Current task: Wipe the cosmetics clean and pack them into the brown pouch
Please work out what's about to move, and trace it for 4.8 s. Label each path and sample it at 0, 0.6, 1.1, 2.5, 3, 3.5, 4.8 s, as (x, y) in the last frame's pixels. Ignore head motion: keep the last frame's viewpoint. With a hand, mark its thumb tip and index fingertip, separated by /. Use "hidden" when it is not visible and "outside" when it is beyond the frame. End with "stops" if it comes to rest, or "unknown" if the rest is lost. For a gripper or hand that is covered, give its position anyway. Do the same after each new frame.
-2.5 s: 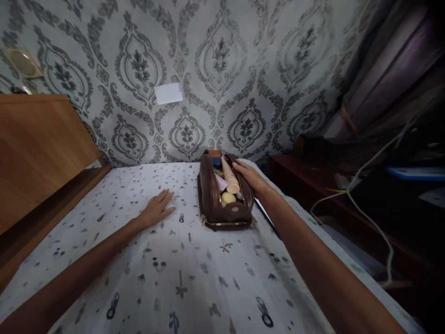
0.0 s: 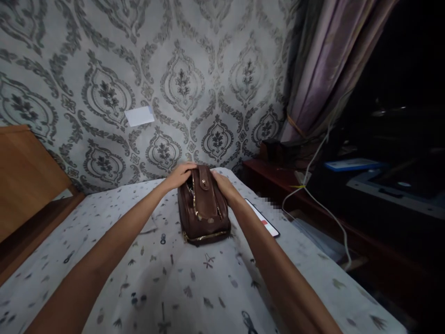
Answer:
left hand: (192, 171)/(201, 170) (200, 188)/(198, 174) (185, 182)/(193, 172) unknown
right hand: (209, 169)/(203, 173) (198, 188)/(206, 175) (197, 194)/(205, 179) (189, 204)/(197, 183) stops

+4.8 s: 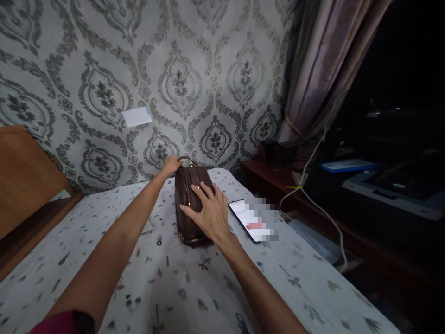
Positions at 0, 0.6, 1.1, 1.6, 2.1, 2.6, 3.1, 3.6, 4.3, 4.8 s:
left hand: (184, 162)/(181, 164) (184, 161)/(185, 162) (199, 163)/(197, 164) (198, 163)/(199, 162) (197, 159)/(198, 162) (188, 163)/(186, 165) (185, 166)/(181, 167) (186, 169)/(182, 171) (199, 161)/(196, 165) (196, 163)/(192, 166)
right hand: (182, 205)/(192, 185) (183, 204)/(192, 186) (186, 208)/(191, 189) (188, 208)/(192, 190) (185, 207)/(190, 188) (187, 208)/(192, 189) stops

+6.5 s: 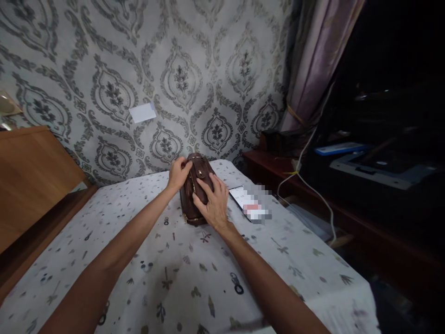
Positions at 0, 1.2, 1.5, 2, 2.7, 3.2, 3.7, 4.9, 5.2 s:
left hand: (191, 162)/(188, 167) (209, 159)/(204, 165) (208, 160)/(205, 165) (208, 165)/(209, 167) (205, 168)/(208, 168) (205, 167)/(208, 168) (188, 164)/(186, 167) (189, 178)/(191, 169) (189, 176)/(190, 172)
right hand: (196, 193)/(198, 179) (193, 195)/(201, 184) (193, 197)/(201, 184) (202, 193)/(210, 177) (208, 187)/(217, 176) (196, 194)/(206, 176) (194, 195)/(205, 176) stops

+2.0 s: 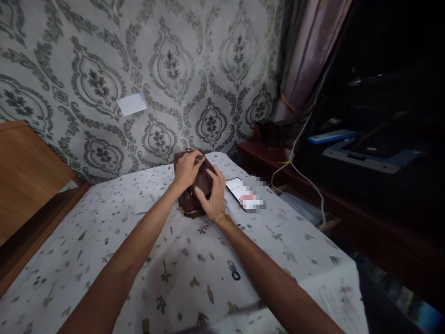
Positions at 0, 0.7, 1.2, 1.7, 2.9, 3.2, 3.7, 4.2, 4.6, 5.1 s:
left hand: (203, 157)/(205, 159) (201, 160)/(204, 161) (201, 159)/(203, 160) (183, 157)/(180, 161) (184, 172)/(186, 163) (184, 170)/(186, 165) (183, 169)/(190, 163) (182, 164)/(189, 158) (182, 166)/(188, 166) (184, 165)/(188, 165)
right hand: (198, 186)/(206, 170) (204, 180)/(213, 169) (192, 188)/(202, 169) (191, 189)/(200, 169) (193, 189)/(200, 170) (192, 190)/(199, 171) (194, 183)/(199, 167) (194, 184)/(198, 170) (195, 187)/(200, 175) (195, 188)/(196, 175)

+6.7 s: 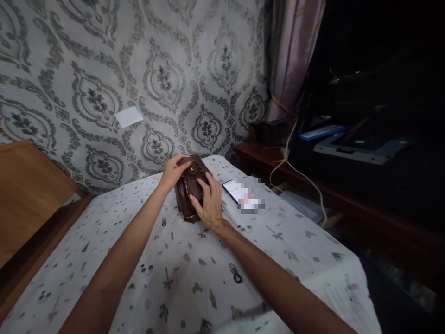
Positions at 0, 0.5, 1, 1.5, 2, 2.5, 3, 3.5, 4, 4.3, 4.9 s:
left hand: (192, 163)/(191, 164) (183, 172)/(181, 177) (183, 177)/(180, 184) (192, 181)/(195, 172) (191, 181)/(196, 168) (191, 182)/(196, 168) (203, 169)/(203, 169) (202, 168)/(200, 172) (187, 173)/(189, 170) (183, 179)/(179, 184) (180, 179)/(183, 183)
right hand: (192, 194)/(196, 179) (194, 194)/(201, 176) (193, 195)/(201, 176) (204, 187)/(211, 175) (211, 185)/(210, 175) (209, 182)/(211, 175) (205, 184)/(210, 175) (205, 184)/(210, 174) (199, 188)/(207, 174) (190, 194)/(203, 175) (192, 193)/(202, 175)

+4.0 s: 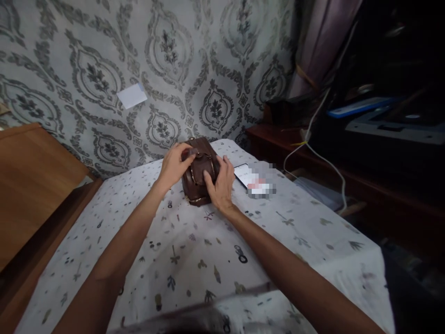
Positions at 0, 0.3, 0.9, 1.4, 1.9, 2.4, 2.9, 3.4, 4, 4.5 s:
left hand: (194, 155)/(195, 152) (190, 162)/(185, 167) (186, 162)/(189, 166) (188, 176)/(193, 176) (204, 161)/(205, 151) (205, 165)/(202, 150) (206, 165)/(203, 150) (211, 150)/(209, 154) (212, 156)/(213, 155) (214, 160)/(214, 163)
right hand: (206, 171)/(215, 156) (197, 177)/(210, 157) (199, 177)/(210, 158) (200, 177)/(212, 156) (212, 169)/(221, 157) (219, 166)/(216, 159) (207, 171)/(217, 158) stops

